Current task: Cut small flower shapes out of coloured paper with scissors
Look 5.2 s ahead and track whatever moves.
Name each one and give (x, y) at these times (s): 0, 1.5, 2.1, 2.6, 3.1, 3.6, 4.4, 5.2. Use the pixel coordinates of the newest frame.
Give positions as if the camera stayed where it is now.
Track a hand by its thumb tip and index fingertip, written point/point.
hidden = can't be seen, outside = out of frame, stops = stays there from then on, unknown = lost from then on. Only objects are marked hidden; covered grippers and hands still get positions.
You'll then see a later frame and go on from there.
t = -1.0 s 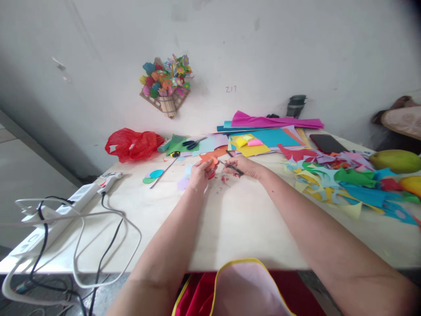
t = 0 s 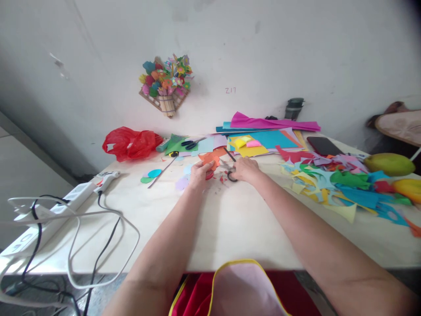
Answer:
black-handled scissors: (228, 171) (230, 174) (230, 174) (230, 174) (230, 174) (230, 174) (230, 169) (230, 161)
red paper flower: hidden hidden hidden hidden (217, 168) (217, 164) (212, 161) (210, 160)
orange paper flower: (210, 161) (217, 164) (215, 164) (216, 164) (217, 161) (231, 156) hidden hidden
left hand: (215, 161)/(212, 162) (220, 164)/(217, 166) (218, 161)/(215, 162) (219, 162)/(216, 163) (224, 165)/(220, 164) (216, 156)/(216, 163) (216, 162)/(214, 160) (213, 161)/(212, 160)
right hand: (230, 173)/(231, 169) (224, 164)/(224, 164) (226, 163)/(226, 162) (222, 162)/(222, 162) (218, 161)/(224, 163) (234, 151)/(235, 158) (231, 171)/(235, 166) (233, 165)/(228, 158)

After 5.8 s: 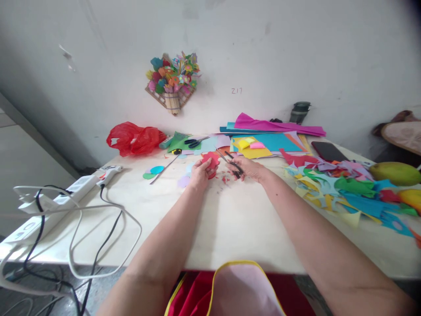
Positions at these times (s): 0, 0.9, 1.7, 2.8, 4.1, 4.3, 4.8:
red paper flower: (210, 161) (211, 161) (211, 161) (214, 164) (219, 166) stops

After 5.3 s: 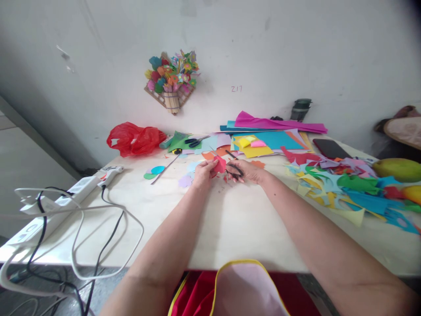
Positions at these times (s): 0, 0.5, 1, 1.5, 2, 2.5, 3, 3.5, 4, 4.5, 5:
black-handled scissors: (232, 167) (231, 166) (230, 166) (237, 158) (235, 156) (236, 152) (234, 154) (237, 153) (233, 155) (237, 158) (237, 159)
left hand: (220, 159)/(214, 164) (220, 159)/(213, 163) (220, 159)/(213, 163) (222, 163)/(215, 166) (224, 166)/(218, 168) (218, 154)/(222, 163) (223, 164)/(219, 164) (222, 162)/(218, 163) (226, 166)/(222, 167) (222, 161)/(219, 162) (230, 169)/(225, 169)
right hand: (221, 169)/(229, 172) (221, 170)/(228, 172) (220, 172)/(226, 172) (226, 163)/(230, 160) (225, 166)/(230, 158) (226, 161)/(232, 153) (224, 162)/(231, 156) (226, 159)/(232, 155) (225, 163)/(230, 156) (227, 160)/(231, 158) (227, 165)/(229, 157)

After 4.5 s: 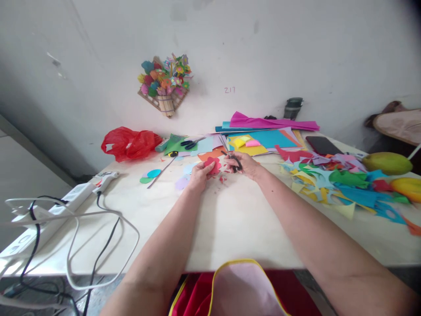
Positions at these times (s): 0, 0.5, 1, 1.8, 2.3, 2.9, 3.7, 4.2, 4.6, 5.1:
black-handled scissors: (232, 159) (232, 159) (227, 156) (231, 163) (232, 166) (226, 169) (225, 169) stops
red paper flower: (212, 164) (219, 169) (218, 161) (206, 155) (203, 155) (206, 156) (207, 157) (207, 157) (207, 158) (205, 164)
left hand: (217, 162)/(215, 163) (225, 170)/(221, 169) (219, 165)/(212, 163) (205, 159)/(201, 163) (201, 157)/(196, 163) (205, 160)/(202, 162) (206, 161)/(204, 160) (206, 161)/(203, 160) (199, 156)/(199, 160) (200, 159)/(198, 159)
right hand: (222, 161)/(226, 159) (222, 166)/(224, 157) (219, 166)/(224, 158) (222, 168)/(229, 170) (229, 175)/(236, 175) (219, 175)/(226, 176) (219, 173)/(225, 176) (218, 174)/(225, 176) (219, 174)/(224, 177) (221, 178)/(224, 181)

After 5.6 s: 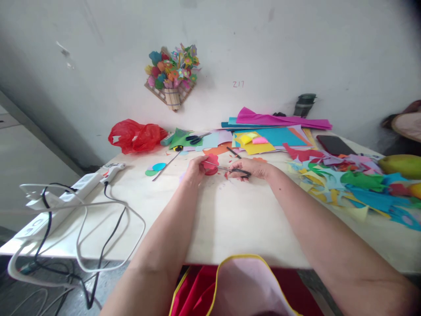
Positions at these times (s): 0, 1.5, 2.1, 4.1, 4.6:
black-handled scissors: (230, 169) (230, 170) (236, 168) (233, 152) (233, 163)
red paper flower: (210, 162) (211, 161) (208, 159) (220, 167) (217, 163)
left hand: (208, 157)/(204, 156) (209, 155)/(205, 158) (205, 151)/(201, 154) (225, 162)/(220, 164) (221, 157)/(217, 161)
right hand: (226, 177)/(229, 179) (225, 179)/(229, 179) (231, 177)/(233, 176) (226, 161)/(229, 154) (222, 168)/(225, 167)

